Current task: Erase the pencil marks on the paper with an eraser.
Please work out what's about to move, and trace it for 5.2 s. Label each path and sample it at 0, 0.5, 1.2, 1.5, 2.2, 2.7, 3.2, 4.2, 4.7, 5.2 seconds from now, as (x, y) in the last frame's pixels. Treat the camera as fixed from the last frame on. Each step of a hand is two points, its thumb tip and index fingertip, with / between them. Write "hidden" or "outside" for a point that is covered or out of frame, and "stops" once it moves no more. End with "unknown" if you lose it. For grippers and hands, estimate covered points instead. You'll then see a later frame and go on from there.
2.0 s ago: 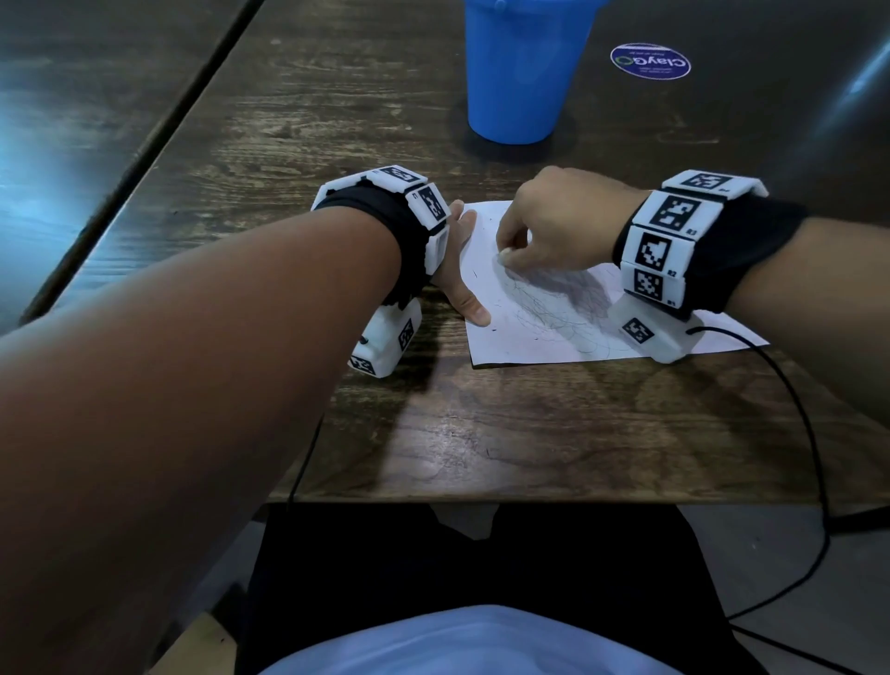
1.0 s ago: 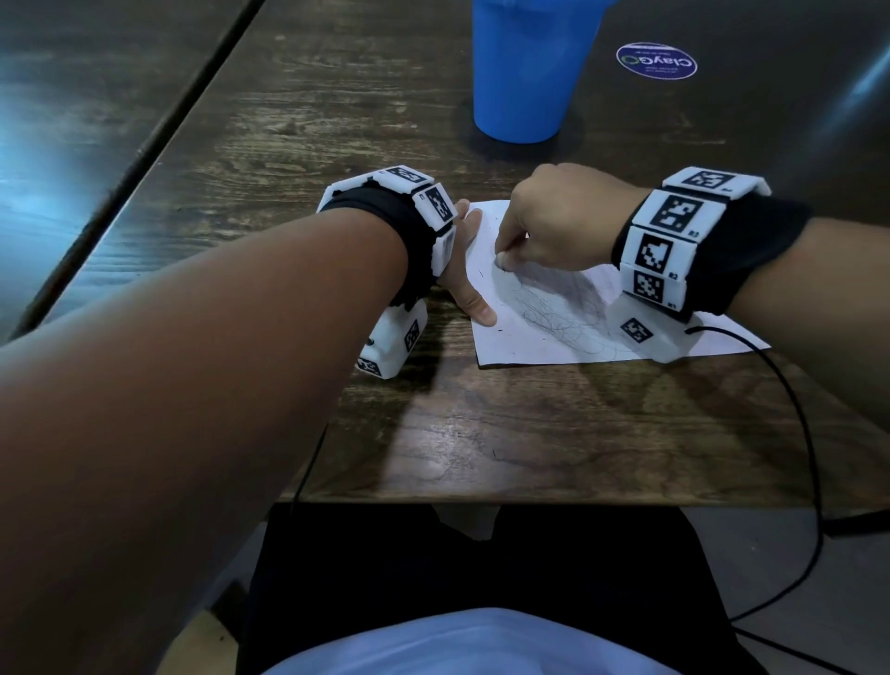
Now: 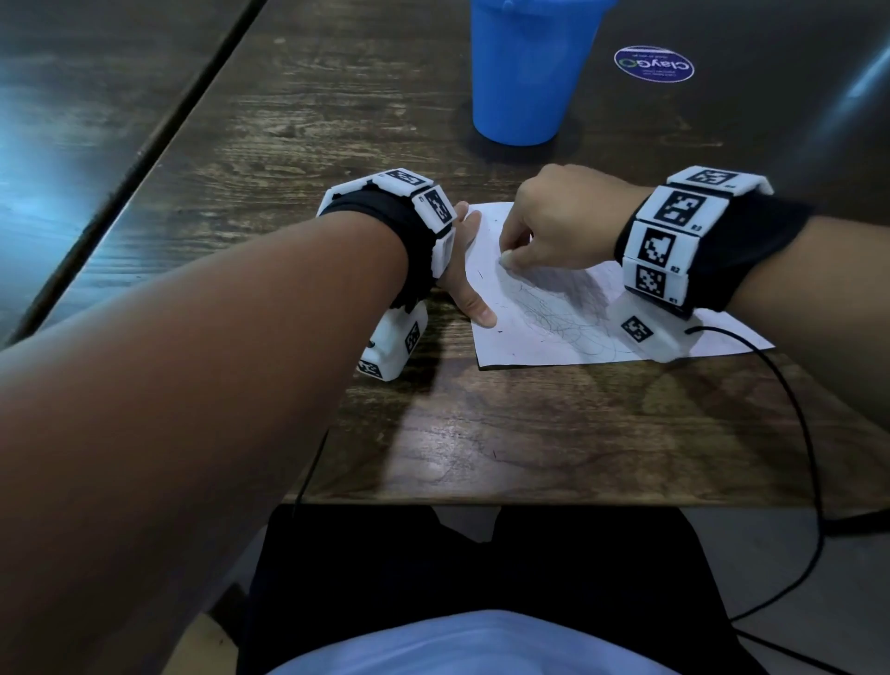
small white eraser: (503, 260) (508, 260) (513, 296) (512, 269) (517, 285) (520, 279) (517, 265) (491, 209) (483, 231) (493, 263)
right hand: (500, 256)/(501, 258) (504, 258)/(506, 258) (510, 294)/(517, 294) (508, 270)/(512, 269) (513, 282)/(518, 281) (516, 280)/(523, 276) (513, 264)/(520, 265) (492, 208)/(493, 210) (488, 231)/(495, 235) (491, 267)/(498, 265)

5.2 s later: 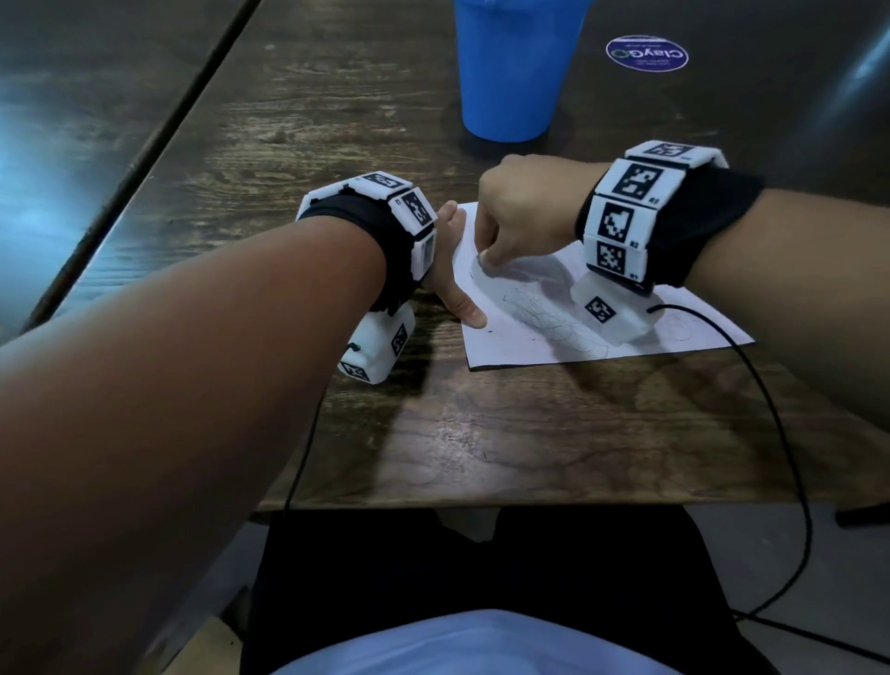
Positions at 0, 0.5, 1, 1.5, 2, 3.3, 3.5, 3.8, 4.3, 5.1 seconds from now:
small white eraser: (483, 262) (495, 314) (498, 330) (506, 321) (495, 314) (488, 356) (503, 303) (560, 254) stops
left hand: (472, 319)/(463, 207) (470, 312)/(457, 206) (472, 316)/(457, 204) (471, 316)/(454, 211) (460, 320)/(458, 205) (462, 326)/(451, 210) (466, 326)/(452, 206) (462, 323)/(449, 219) (567, 373)/(550, 312) (487, 280)/(506, 223)
right hand: (481, 266)/(488, 264) (495, 311)/(509, 317) (507, 325)/(501, 330) (504, 323)/(497, 325) (493, 309)/(495, 312) (490, 354)/(484, 351) (503, 305)/(497, 309) (559, 249)/(567, 256) stops

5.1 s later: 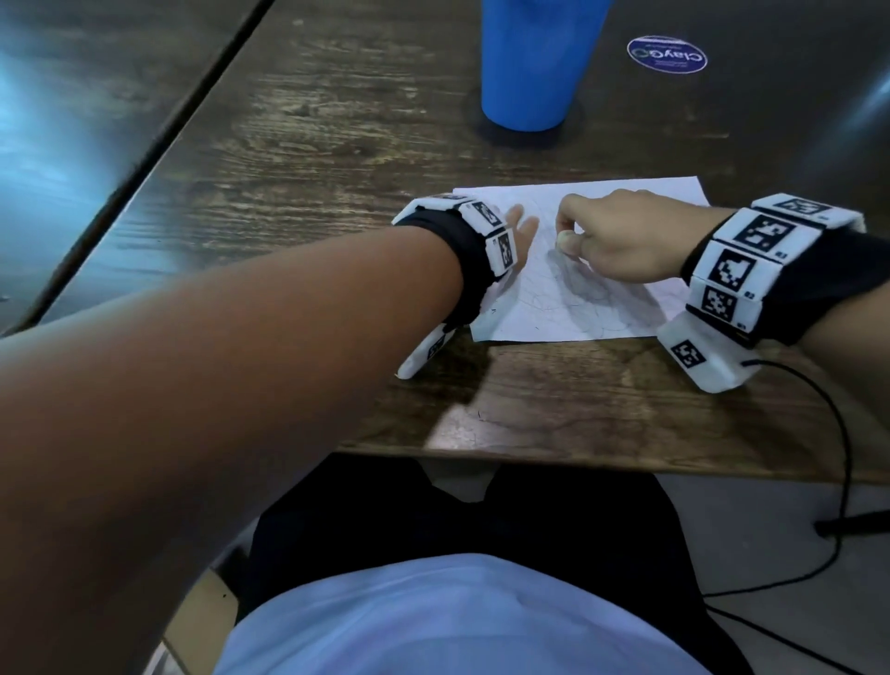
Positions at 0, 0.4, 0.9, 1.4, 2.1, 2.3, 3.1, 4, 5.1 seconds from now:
left hand: (493, 261)/(516, 208) (469, 247)/(479, 195) (485, 278)/(495, 248) (494, 282)/(514, 239) (460, 259)/(480, 199) (440, 269)/(426, 228) (496, 273)/(519, 225) (477, 344)/(484, 319) (498, 333)/(522, 283)

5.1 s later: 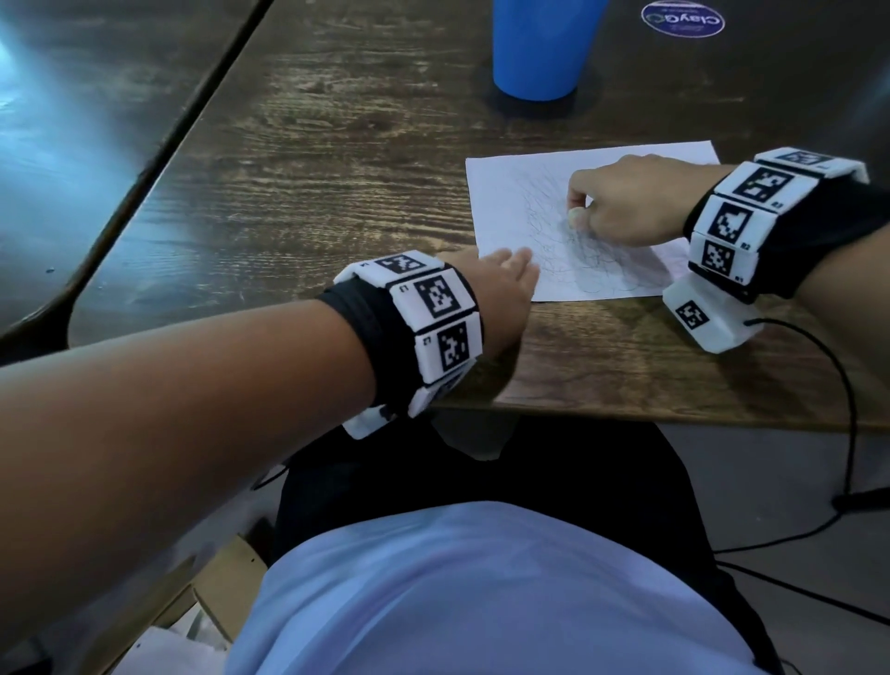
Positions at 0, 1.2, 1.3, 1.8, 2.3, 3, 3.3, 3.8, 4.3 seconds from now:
left hand: (512, 292)/(535, 246) (526, 316)/(522, 279) (540, 320)/(553, 269) (503, 288)/(518, 242) (483, 278)/(484, 230) (510, 309)/(537, 260) (455, 279)/(443, 276) (490, 196)/(489, 151) (504, 255)/(482, 206)
right hand: (573, 208)/(577, 214) (572, 209)/(578, 217) (572, 209)/(577, 218) (571, 210)/(576, 217) (571, 208)/(579, 217) (569, 212)/(576, 220) (572, 210)/(577, 219) (571, 226)/(576, 232) (564, 210)/(569, 217)

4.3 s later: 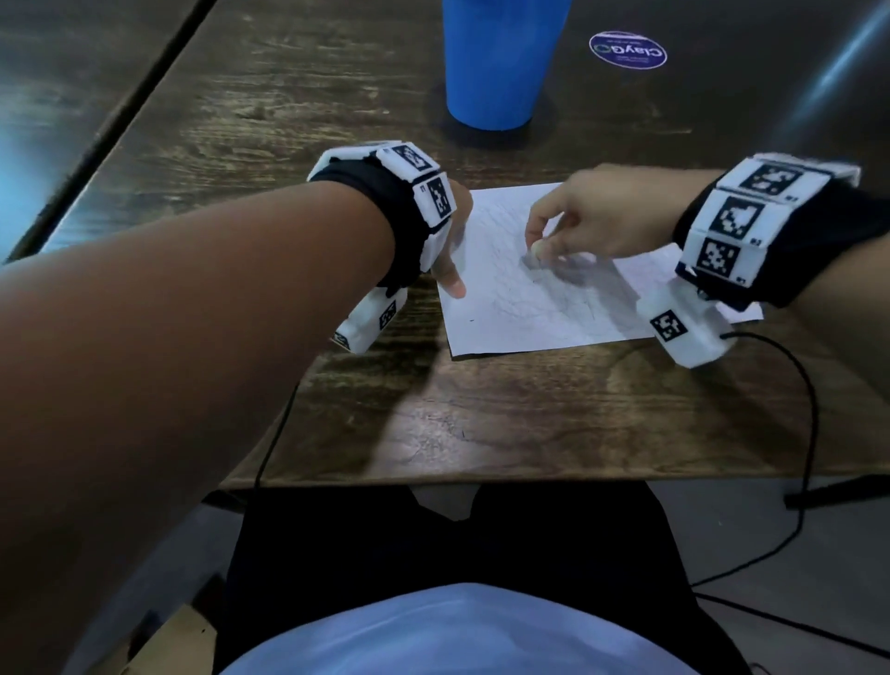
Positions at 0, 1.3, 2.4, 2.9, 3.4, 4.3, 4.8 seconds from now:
small white eraser: (535, 252) (475, 194) (472, 201) (471, 203) (477, 204) (483, 206) (487, 221)
left hand: (467, 296)/(441, 240) (479, 302)/(437, 237) (458, 290)/(443, 221) (470, 298)/(443, 221) (461, 294)/(433, 231) stops
right hand: (528, 252)/(534, 258) (476, 192)/(481, 200) (468, 201)/(474, 207) (470, 203)/(474, 213) (480, 200)/(481, 211) (483, 210)/(487, 211) (487, 224)/(493, 224)

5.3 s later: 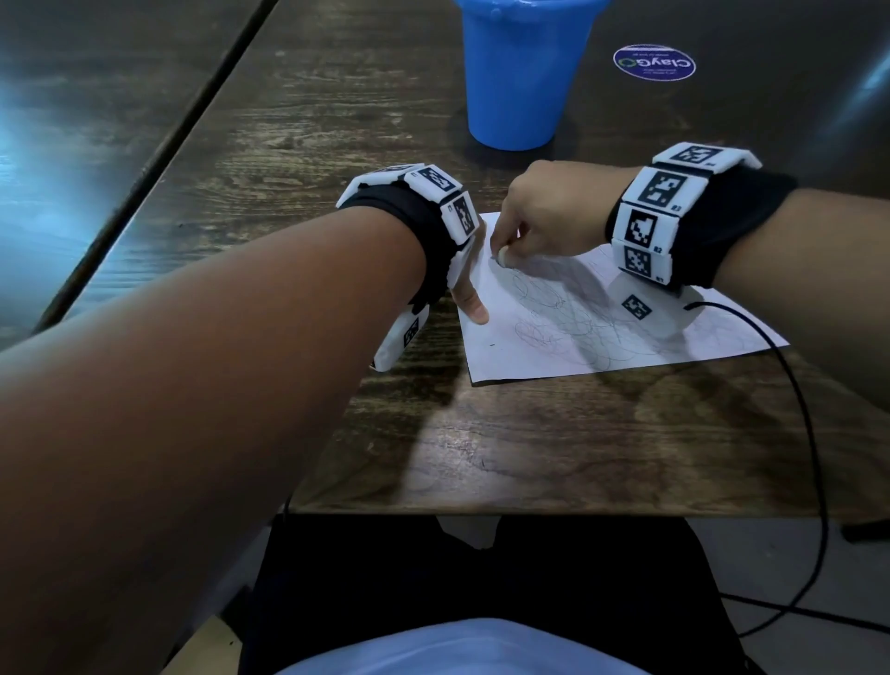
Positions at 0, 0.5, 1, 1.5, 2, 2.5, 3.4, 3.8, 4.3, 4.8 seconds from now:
small white eraser: (502, 257) (510, 273) (513, 273) (515, 280) (516, 279) (520, 278) (514, 277) (512, 271) (515, 287) (514, 305)
left hand: (486, 316)/(468, 251) (497, 331)/(457, 255) (509, 331)/(458, 260) (501, 326)/(465, 248) unknown
right hand: (503, 254)/(496, 259) (509, 273)/(505, 272) (513, 271)/(508, 272) (515, 277)/(514, 276) (516, 280)/(518, 278) (517, 281)/(518, 277) (511, 281)/(513, 276) (508, 278)/(512, 270) (511, 299)/(513, 288) (512, 310)/(513, 306)

